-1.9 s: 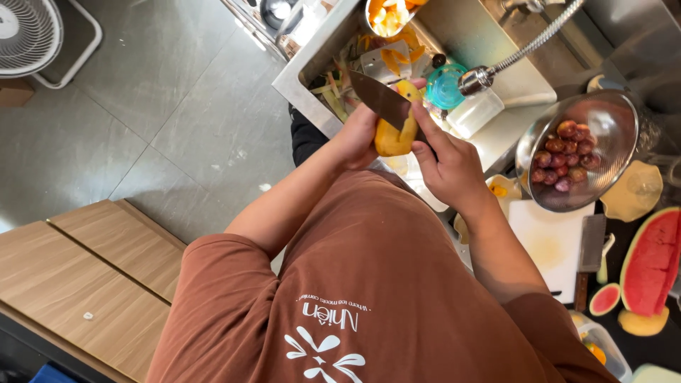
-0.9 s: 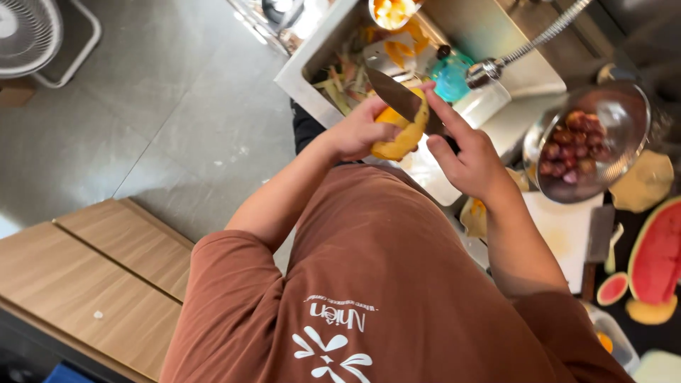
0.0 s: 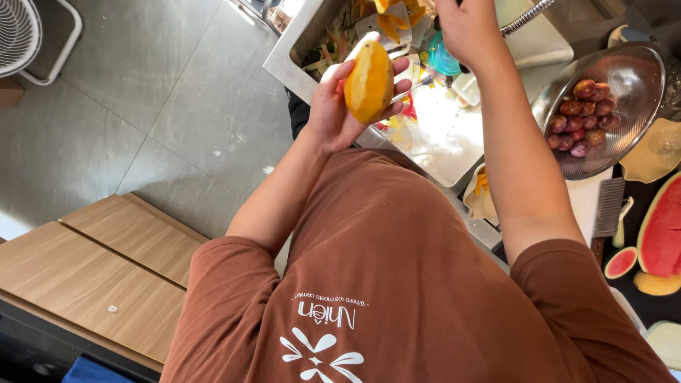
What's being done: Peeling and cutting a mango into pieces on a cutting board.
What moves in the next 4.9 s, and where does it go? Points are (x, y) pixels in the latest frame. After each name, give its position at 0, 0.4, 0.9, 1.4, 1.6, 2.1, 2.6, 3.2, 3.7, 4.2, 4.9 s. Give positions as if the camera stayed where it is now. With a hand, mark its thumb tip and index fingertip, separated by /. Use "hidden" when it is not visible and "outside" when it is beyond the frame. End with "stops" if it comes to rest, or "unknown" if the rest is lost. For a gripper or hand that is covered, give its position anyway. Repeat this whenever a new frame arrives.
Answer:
yellow mango: (369, 82) (371, 59) (388, 59) (378, 60) (363, 65) (378, 84) (369, 106) (367, 125) (370, 129) (368, 125) (340, 108)
black-handled kitchen knife: (449, 43) (379, 114) (382, 105) (373, 104) (379, 111) (371, 110) (391, 113) (397, 117) (389, 97) (393, 85) (464, 20)
mango peel strip: hidden hidden hidden hidden hidden hidden hidden (400, 129) (408, 129) (412, 125) (449, 27)
left hand: (349, 59)/(387, 43) (344, 37)/(387, 37) (368, 42)/(388, 17) (349, 42)/(372, 11) (336, 48)/(360, 15) (349, 65)/(375, 33) (357, 87)/(384, 48) (374, 146)/(399, 79) (371, 148)/(400, 108) (362, 146)/(391, 89) (328, 118)/(371, 71)
right hand: outside/(444, 9) (394, 133)/(404, 75) (389, 128)/(414, 67) (381, 130)/(407, 66) (386, 135)/(409, 69) (385, 139)/(409, 69) (400, 141)/(418, 78) (415, 143)/(417, 86) (417, 130)/(405, 97) (422, 122)/(405, 88) (455, 38)/outside

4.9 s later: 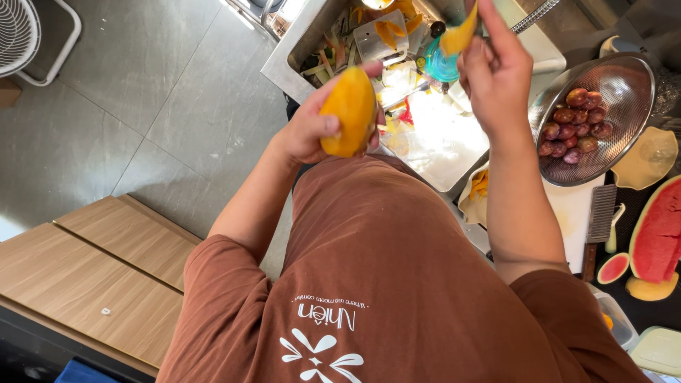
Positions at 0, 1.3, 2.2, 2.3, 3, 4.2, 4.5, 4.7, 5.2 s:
yellow mango: (349, 112) (387, 62) (394, 86) (401, 87) (396, 76) (380, 115) (362, 101) (355, 103) (361, 59)
black-handled kitchen knife: (475, 27) (379, 104) (386, 104) (391, 99) (386, 97) (412, 93) (454, 57) (467, 69) (477, 66)
mango peel strip: hidden hidden hidden hidden hidden (415, 127) (437, 73) (438, 26) hidden
left hand: (338, 122)/(381, 76) (363, 43)/(391, 22) (372, 49)/(408, 32) (378, 48)/(418, 32) (368, 54)/(396, 38) (379, 73)/(412, 64) (353, 61)/(400, 64) (348, 64)/(400, 68) (343, 27)/(373, 19)
right hand: (465, 44)/(473, 4) (390, 134)/(424, 66) (398, 135)/(432, 74) (400, 131)/(436, 69) (401, 132)/(432, 72) (419, 126)/(430, 73) (450, 79)/(452, 39) (469, 25)/(462, 32) (470, 87)/(494, 46)

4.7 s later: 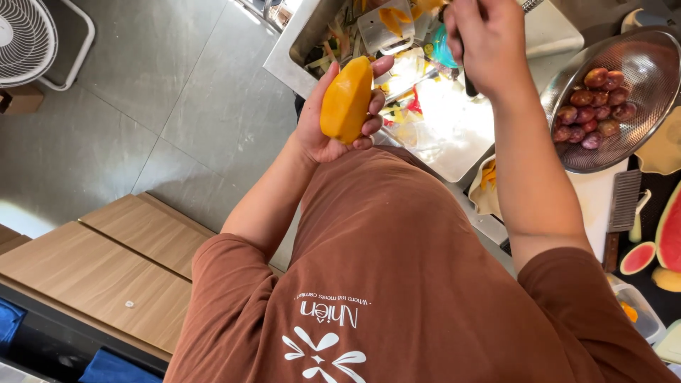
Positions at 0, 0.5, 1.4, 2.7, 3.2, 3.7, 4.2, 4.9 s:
yellow mango: (346, 100) (348, 53) (323, 6) (422, 78) (506, 133) (582, 150) (605, 164) (588, 173)
black-handled kitchen knife: (464, 48) (476, 42) (491, 77) (429, 144) (479, 178) (553, 198) (567, 189) (566, 185)
left hand: (334, 62)/(389, 58) (325, 22)/(355, 9) outside (430, 35)/(457, 39) (534, 93)/(557, 99) (605, 115)/(627, 120) (633, 123)/(649, 133) (619, 136)/(639, 149)
right hand: outside/(455, 8) (470, 66)/(494, 17) (481, 117)/(502, 80) (448, 188)/(469, 176) (489, 216)/(514, 212) (548, 231)/(575, 235) (558, 225)/(588, 233) (555, 224)/(580, 231)

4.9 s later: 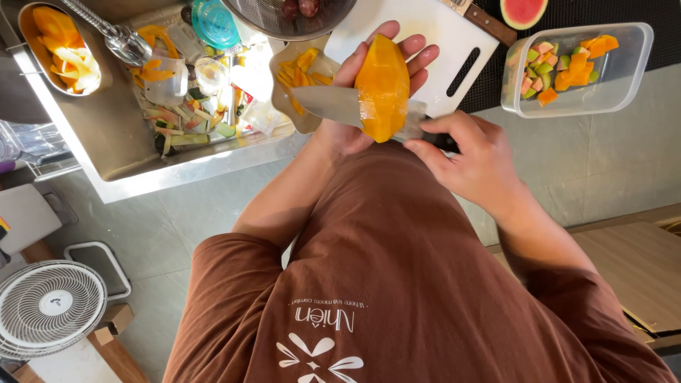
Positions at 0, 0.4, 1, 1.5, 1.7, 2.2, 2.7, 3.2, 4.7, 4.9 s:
yellow mango: (382, 87) (378, 100) (382, 89) (392, 66) (388, 55) (387, 51) (387, 54) (379, 61) (375, 56) (371, 60)
black-handled kitchen knife: (378, 113) (373, 103) (405, 81) (411, 43) (408, 33) (406, 31) (405, 31) (425, 42) (437, 67) (386, 115)
left hand: (359, 47)/(391, 32) (357, 55)/(394, 30) (366, 63)/(405, 38) (374, 49)/(398, 48) (370, 39)/(391, 39) (368, 38)/(396, 39) (383, 38)/(398, 43) (368, 43)/(386, 52) (357, 15)/(381, 13) (355, 18)/(380, 16)
right hand: (407, 145)/(430, 131) (407, 136)/(427, 121) (423, 114)/(443, 104) (424, 80)/(443, 72) (416, 70)/(435, 63) (415, 65)/(432, 58) (412, 63)/(433, 54) (432, 71)/(453, 64) (449, 115)/(459, 109) (417, 144)/(432, 132)

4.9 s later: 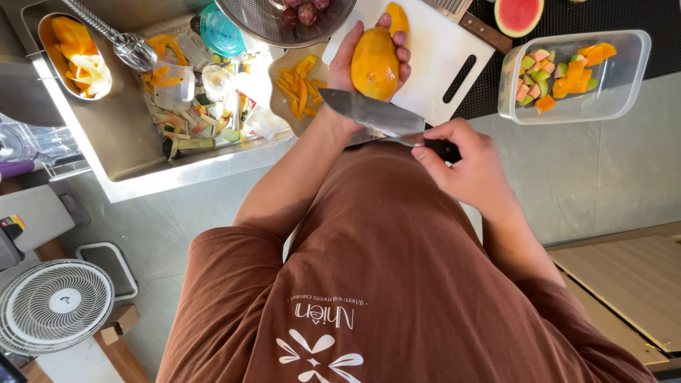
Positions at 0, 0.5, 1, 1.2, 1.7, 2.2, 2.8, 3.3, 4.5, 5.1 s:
yellow mango: (375, 64) (362, 69) (362, 76) (348, 79) (349, 83) (362, 92) (361, 94) (387, 87) (323, 82) (323, 82)
black-handled kitchen knife: (388, 118) (364, 120) (337, 119) (351, 123) (337, 122) (329, 100) (380, 79) (435, 56) (440, 59) (469, 62)
thick mango slice: hidden hidden hidden hidden hidden hidden (364, 83) (421, 62) (426, 63) (403, 73)
left hand: (358, 23)/(383, 21) (337, 30)/(365, 29) (325, 41)/(355, 36) (308, 45)/(333, 40) (307, 52)/(324, 50) (319, 53)/(348, 40) (340, 55)/(375, 28) (368, 54)/(405, 50) (370, 60)/(359, 42) (405, 58)/(408, 65)
right hand: (419, 147)/(434, 135) (394, 148)/(409, 136) (369, 147)/(385, 134) (377, 148)/(392, 136) (364, 145)/(381, 132) (368, 134)/(384, 120) (395, 112)/(414, 103) (435, 82)/(451, 80) (441, 80)/(457, 75) (462, 86)/(481, 86)

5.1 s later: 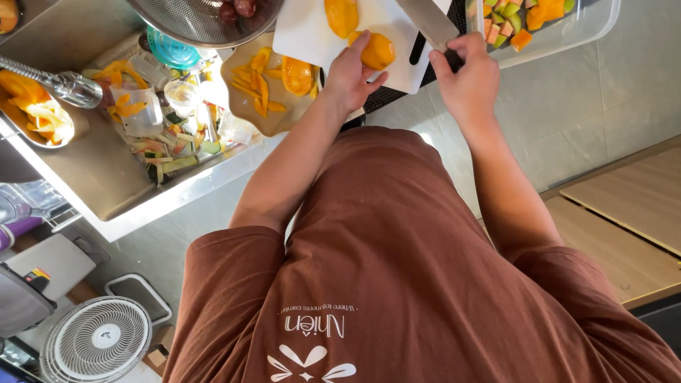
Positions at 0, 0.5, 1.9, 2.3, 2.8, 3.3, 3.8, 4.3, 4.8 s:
black-handled kitchen knife: (436, 26) (412, 61) (429, 82) (410, 96) (371, 96) (207, 125) (435, 106) (405, 99) (408, 93)
thick mango slice: (373, 49) (378, 52) (374, 52) (388, 52) (361, 62) (361, 62) (368, 56) (364, 59) (362, 58)
left hand: (369, 35)/(375, 40) (368, 48)/(357, 52) (372, 63)/(367, 39) (393, 62)/(393, 37) (345, 73)/(338, 49) (90, 165)/(81, 172) (361, 81)/(358, 50) (361, 74)/(373, 39) (369, 73)/(381, 31)
right hand: (434, 54)/(455, 49) (415, 96)/(421, 88) (431, 107)/(435, 114) (414, 112)/(412, 122) (380, 114)/(387, 124) (241, 133)/(256, 127) (443, 122)/(444, 135) (413, 116)/(412, 127) (419, 114)/(418, 121)

